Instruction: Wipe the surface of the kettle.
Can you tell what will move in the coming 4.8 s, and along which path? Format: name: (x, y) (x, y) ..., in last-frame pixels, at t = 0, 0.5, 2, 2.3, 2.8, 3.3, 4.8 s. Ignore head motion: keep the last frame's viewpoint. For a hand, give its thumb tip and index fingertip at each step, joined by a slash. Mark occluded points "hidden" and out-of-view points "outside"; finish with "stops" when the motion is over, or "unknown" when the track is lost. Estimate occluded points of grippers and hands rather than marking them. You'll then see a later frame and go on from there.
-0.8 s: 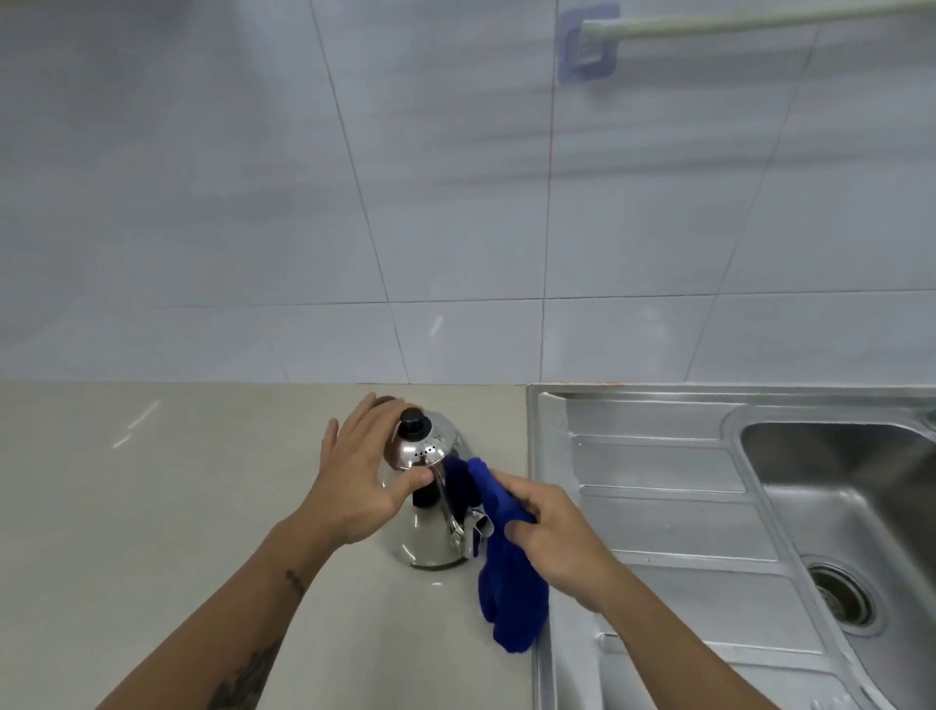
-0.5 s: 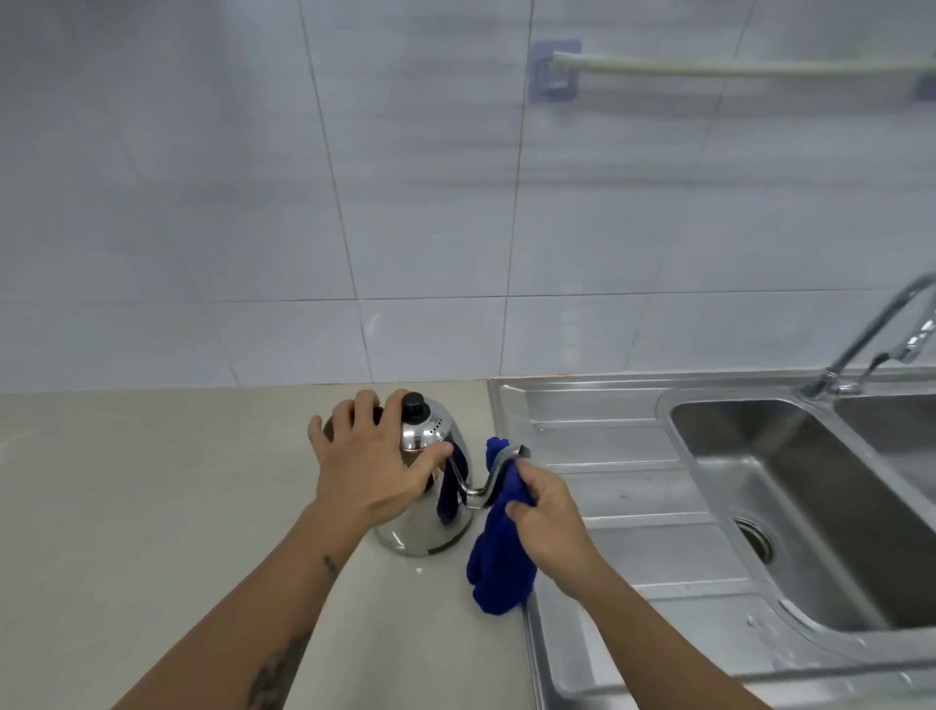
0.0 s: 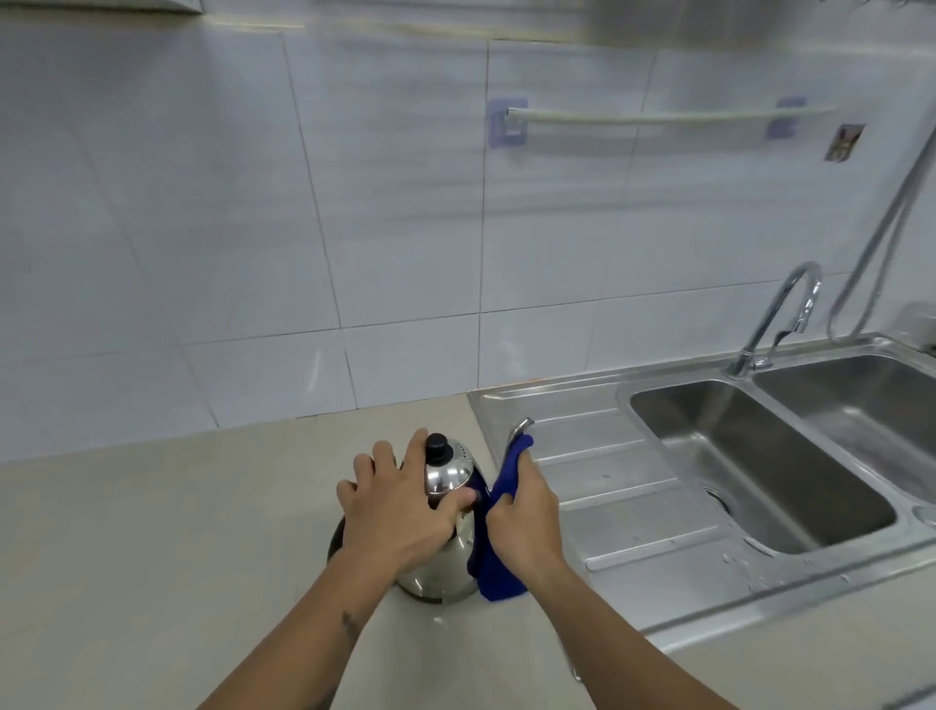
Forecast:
steel gooseneck kettle: (440, 524) (424, 526) (444, 508) (454, 511) (453, 510) (448, 508) (417, 406)
blue cloth: (493, 530) (471, 527) (494, 562) (580, 582) (585, 559) (581, 591) (581, 591)
left hand: (471, 482)/(424, 426) (404, 505)/(415, 448) (447, 490)/(436, 435) (448, 493)/(437, 439) (442, 493)/(434, 437) (407, 494)/(419, 444) (360, 392)/(373, 367)
right hand: (508, 508)/(498, 465) (479, 506)/(452, 445) (498, 534)/(484, 470) (567, 530)/(551, 495) (546, 587)/(566, 537) (525, 469)/(532, 439) (477, 386)/(467, 374)

